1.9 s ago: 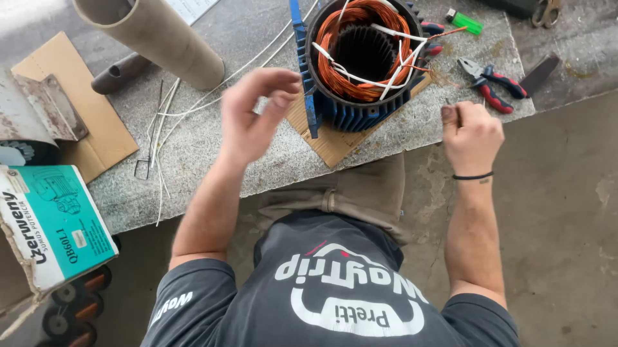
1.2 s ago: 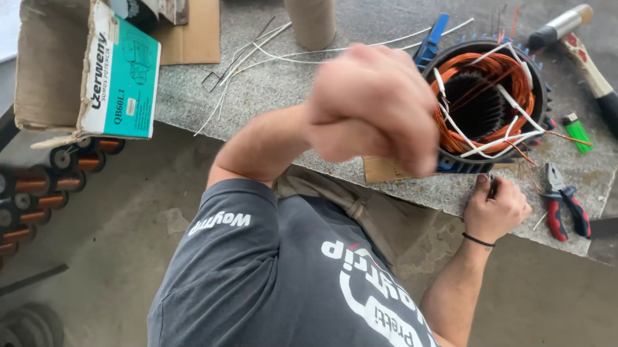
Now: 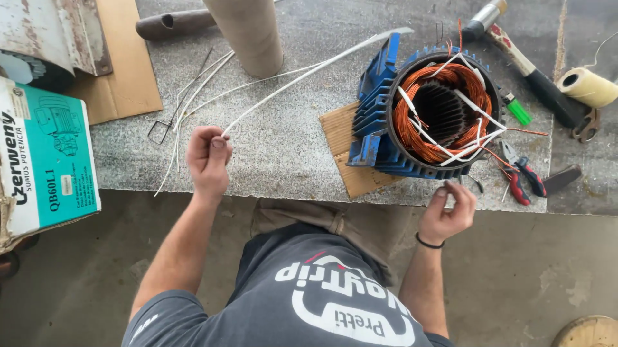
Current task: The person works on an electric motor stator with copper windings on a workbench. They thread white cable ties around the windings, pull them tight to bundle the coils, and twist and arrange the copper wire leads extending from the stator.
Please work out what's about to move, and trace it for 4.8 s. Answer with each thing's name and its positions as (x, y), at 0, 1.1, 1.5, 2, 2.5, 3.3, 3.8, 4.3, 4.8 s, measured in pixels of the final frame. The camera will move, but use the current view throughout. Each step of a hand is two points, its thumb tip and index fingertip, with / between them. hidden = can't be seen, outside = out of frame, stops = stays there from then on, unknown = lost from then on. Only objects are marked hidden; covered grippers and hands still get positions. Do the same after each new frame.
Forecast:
long white insulating sleeve: (304, 75) (262, 93) stops
shorter white insulating sleeve: (201, 85) (201, 85) (201, 85) (201, 85) (186, 124) (311, 176) (291, 208) (302, 194) (299, 191)
long thin white sleeve: (261, 81) (261, 81) (261, 81) (261, 81) (261, 81) (261, 81) (213, 138) (280, 146) (277, 165)
left hand: (218, 138)/(221, 136) (198, 181)/(191, 174) (212, 192)/(200, 172) (216, 158)/(208, 151) (191, 143)/(190, 143) (258, 197)/(259, 171) (235, 198)/(218, 175) (263, 213)/(268, 204) (290, 207)/(290, 200)
right hand: (443, 187)/(449, 184) (338, 157)/(345, 132) (327, 174)/(325, 166) (316, 175)/(314, 171) (309, 185)/(306, 180) (314, 215)/(303, 201) (311, 223)/(301, 215) (327, 202)/(315, 193) (320, 209)/(320, 199)

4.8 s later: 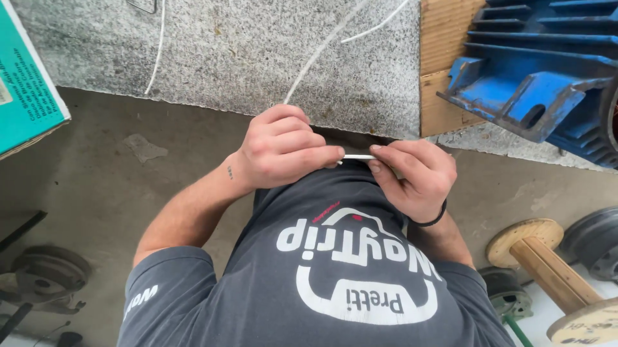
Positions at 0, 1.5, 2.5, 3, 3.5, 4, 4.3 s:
long white insulating sleeve: (386, 21) (386, 21) (386, 21) (386, 21) (366, 8) (359, 49) (395, 53)
shorter white insulating sleeve: (365, 157) (345, 151) (341, 158) (301, 87) (318, 3) stops
left hand: (334, 158)/(338, 152) (332, 155)/(338, 140) (327, 163)/(334, 153) (280, 105)/(279, 100) (281, 102)/(281, 97) (310, 131)/(309, 120) (300, 120)/(297, 111)
right hand: (372, 159)/(379, 147) (359, 146)/(359, 144) (353, 151)/(356, 147) (328, 66)/(302, 57) (334, 48)/(331, 40) (343, 107)/(347, 106) (347, 121)/(346, 115)

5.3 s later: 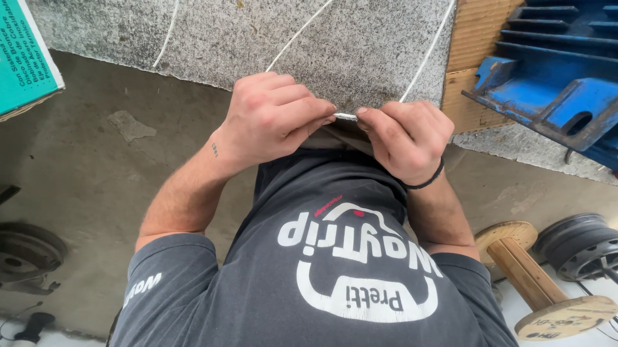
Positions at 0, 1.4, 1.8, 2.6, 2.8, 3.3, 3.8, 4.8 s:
long white insulating sleeve: (432, 50) (425, 69) (485, 94) (523, 257) (532, 234) outside outside outside
left hand: (331, 117)/(327, 111) (332, 130)/(333, 118) (297, 158)/(301, 153) (431, 182)/(446, 184) (490, 194)/(507, 194) outside (614, 135)/outside (617, 132)/outside
right hand: (363, 118)/(364, 112) (351, 139)/(353, 135) (352, 150)/(356, 144) (473, 246)/(515, 240) (508, 221)/(535, 231) outside outside outside

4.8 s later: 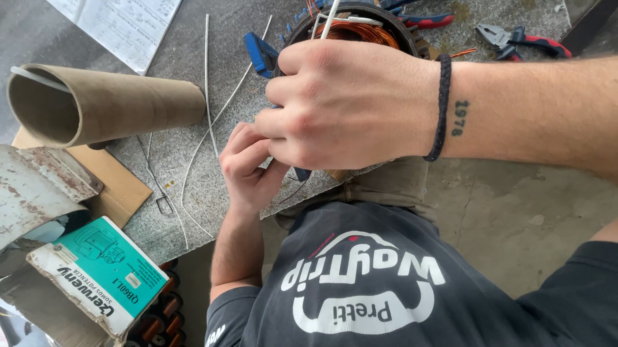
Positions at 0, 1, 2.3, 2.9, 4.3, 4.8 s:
long white insulating sleeve: (331, 17) (191, 5) (197, 2) outside outside outside
left hand: (294, 154)/(286, 144) (284, 150)/(279, 146) (286, 137)/(275, 126) (271, 129)/(261, 128) (269, 135)/(256, 136) (266, 135)/(260, 134)
right hand: (303, 140)/(320, 131) (277, 130)/(297, 128) (275, 130)/(290, 128) (262, 95)/(264, 87) (270, 55)/(264, 41) (269, 53)/(270, 42)

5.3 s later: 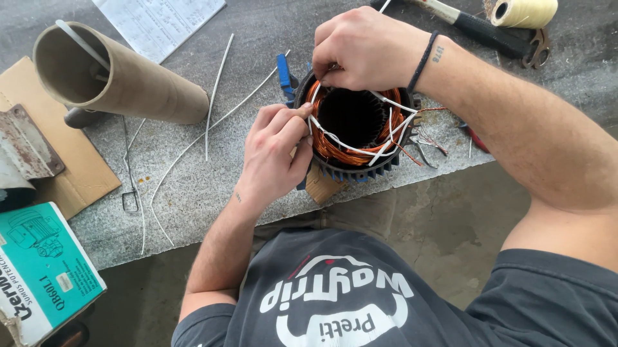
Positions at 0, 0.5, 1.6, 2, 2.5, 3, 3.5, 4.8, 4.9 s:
long white insulating sleeve: (384, 6) (391, 11) (339, 105) (342, 116) (435, 247) (458, 178) (464, 156) (399, 150) (400, 143)
left hand: (307, 140)/(304, 133) (308, 139)/(305, 134) (311, 145)/(307, 141) (287, 161)/(286, 153) (314, 253)/(317, 245) (365, 233)/(365, 229) (350, 242)/(350, 237) (348, 225)/(349, 224) (347, 222)/(348, 222)
right hand: (330, 82)/(327, 77) (329, 82)/(326, 74) (332, 88)/(330, 79) (358, 90)/(365, 81) (428, 221)/(434, 221) (375, 237)/(377, 228) (367, 242)/(367, 233) unknown

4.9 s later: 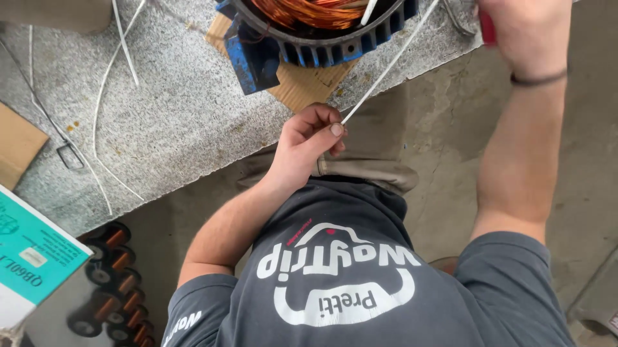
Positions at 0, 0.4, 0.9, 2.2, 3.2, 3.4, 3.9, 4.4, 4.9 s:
long white insulating sleeve: (394, 61) (541, 63) (483, 79) hidden hidden hidden hidden hidden hidden
red and black diagonal cutters: (488, 27) (387, 178) (399, 131) (413, 88) hidden hidden hidden hidden hidden
short white sleeve piece: hidden hidden hidden (326, 127) (396, 158) (382, 166) hidden hidden hidden
left hand: (337, 127)/(339, 125) (354, 131)/(353, 127) (354, 132)/(352, 124) (323, 132)/(320, 125) (179, 194)/(58, 148) (123, 139)/(167, 58) unknown
right hand: outside/(489, 12) (370, 197)/(366, 178) (385, 151)/(379, 105) (422, 88)/(418, 61) (353, 155)/(349, 154) (338, 161)/(332, 161) unknown

